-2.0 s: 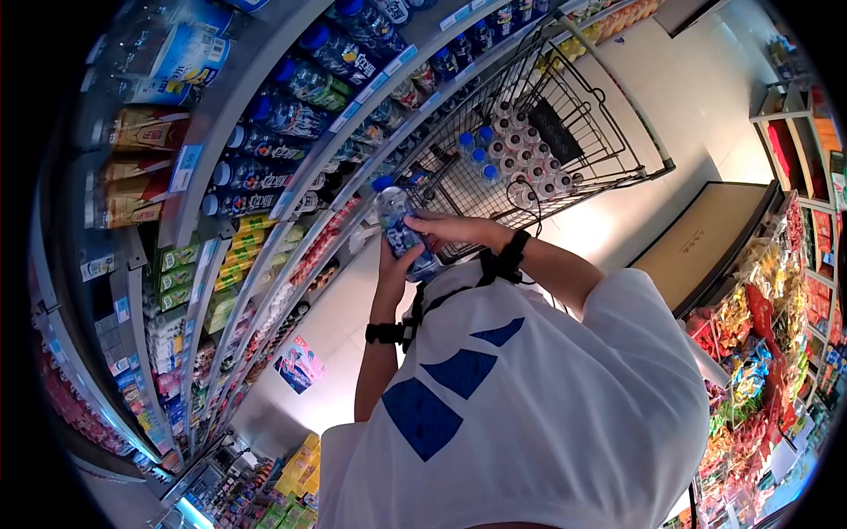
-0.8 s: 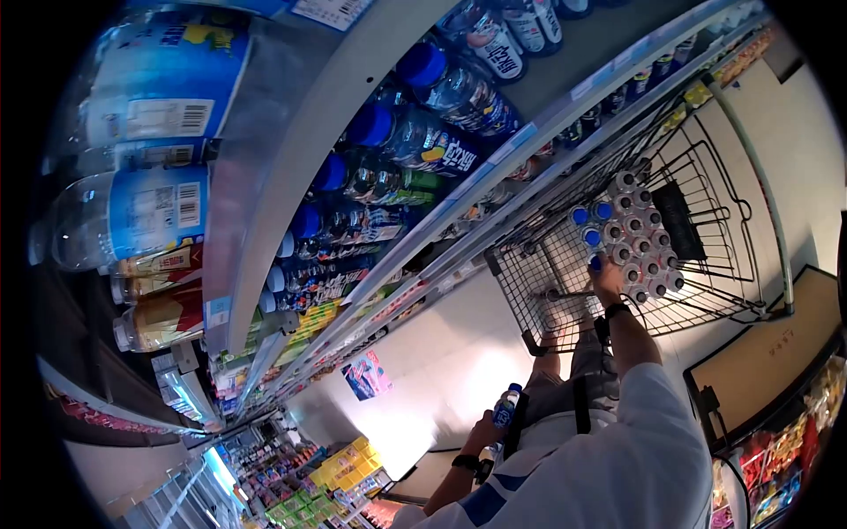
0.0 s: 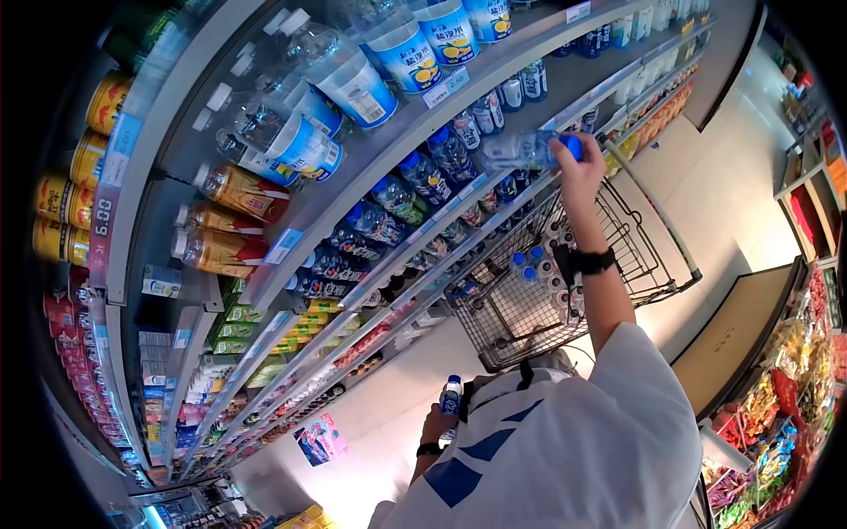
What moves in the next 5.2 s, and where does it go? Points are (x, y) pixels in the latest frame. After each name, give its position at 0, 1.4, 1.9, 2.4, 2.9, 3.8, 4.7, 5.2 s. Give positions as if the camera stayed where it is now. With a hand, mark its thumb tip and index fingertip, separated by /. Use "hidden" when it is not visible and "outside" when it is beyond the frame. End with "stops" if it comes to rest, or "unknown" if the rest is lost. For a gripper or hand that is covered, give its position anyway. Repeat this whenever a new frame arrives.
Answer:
blue-capped drink bottle with dark blue label: (449, 403) (435, 384) (437, 366) (484, 359) (501, 338) (541, 265) (521, 247) (483, 198)
blue-capped drink bottle with pale label: (529, 149) (509, 288) (477, 167) (479, 118) (552, 96) (552, 84) stops
left hand: (459, 413)/(439, 406) (443, 395)/(427, 384) (447, 379)/(434, 362) (499, 365)/(483, 357) (516, 344)/(499, 337) (547, 286)/(520, 256) (379, 307)/(363, 308) (333, 285)/(316, 291)
right hand: (551, 140)/(560, 136) (523, 292)/(528, 277) (483, 167)/(496, 135) (485, 124)/(494, 92) (549, 79)/(563, 53) (539, 285)/(536, 263) (523, 217)/(512, 216) (471, 168)/(470, 161)

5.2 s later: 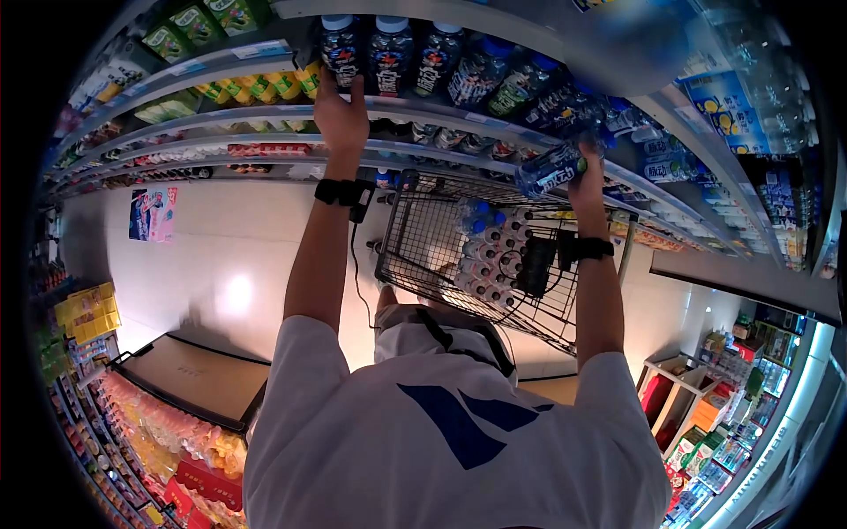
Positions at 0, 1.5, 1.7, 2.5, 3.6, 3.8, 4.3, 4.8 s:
blue-capped drink bottle with dark blue label: (561, 164) (645, 156) (623, 135) stops
blue-capped drink bottle with pale label: (476, 228) (476, 228) (476, 228) (476, 228) (507, 268) (506, 259) (574, 273) (604, 271)
left hand: (362, 73)/(334, 61) (463, 253)/(460, 232) (436, 277)/(431, 263) (392, 289)/(395, 283) (442, 250)/(435, 236) (479, 216)/(480, 232) (554, 251)/(559, 229) (563, 303)/(566, 253)
right hand: (587, 141)/(583, 131) (648, 143)/(664, 147) (618, 125)/(633, 124) (489, 231)/(488, 235) (522, 280)/(512, 302) (548, 300)/(536, 323) (613, 306)/(602, 294) (641, 274)/(643, 258)

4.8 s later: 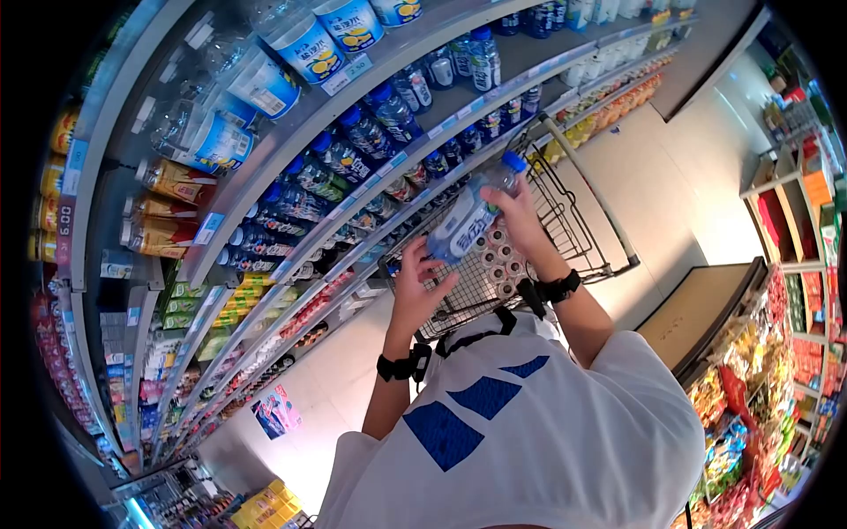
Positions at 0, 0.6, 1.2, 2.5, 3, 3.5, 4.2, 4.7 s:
blue-capped drink bottle with pale label: (472, 214) (453, 86) (431, 91) stops
blue-capped drink bottle with pale label: (452, 235) (452, 235) (452, 235) (458, 257) (450, 340) (440, 395) (457, 354) (461, 273)
blue-capped drink bottle with blue label: (471, 229) (471, 229) (471, 229) (474, 220) (500, 256) (503, 250) (526, 253) (570, 271)
left hand: (456, 274)/(426, 239) (462, 316)/(445, 302) (470, 310)/(455, 298) (462, 262)/(448, 259) (447, 351)/(433, 352) (445, 403)/(432, 407) (457, 364)/(443, 367) (462, 271)/(443, 269)
right hand: (484, 187)/(493, 167) (443, 83)/(465, 60) (471, 120)/(476, 109) (475, 230)/(479, 215) (487, 287)/(490, 276) (490, 268)/(502, 269) (529, 251)/(538, 242) (568, 268)/(575, 255)

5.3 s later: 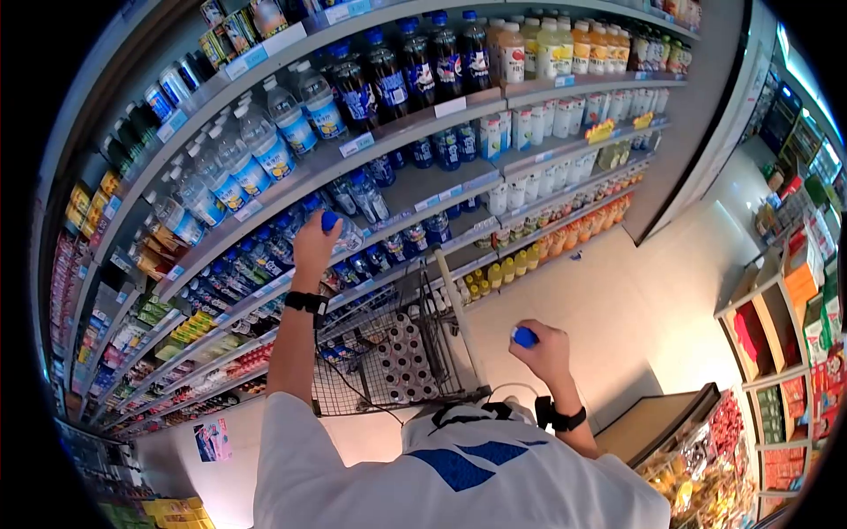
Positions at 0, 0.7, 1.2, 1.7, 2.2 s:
blue-capped drink bottle with pale label: (331, 225) (342, 205) (345, 206) (345, 206) hidden
blue-capped drink bottle with blue label: (524, 339) (493, 255) (422, 191) (390, 179) (389, 186)
left hand: (339, 218)/(323, 211) (339, 188)/(325, 181) (398, 359)/(390, 355) (491, 477)/(494, 477) (477, 471)/(481, 471)
right hand: (514, 337)/(521, 324) (503, 243)/(514, 236) (429, 182)/(437, 177) (377, 181)/(384, 172) (376, 169)/(388, 155)

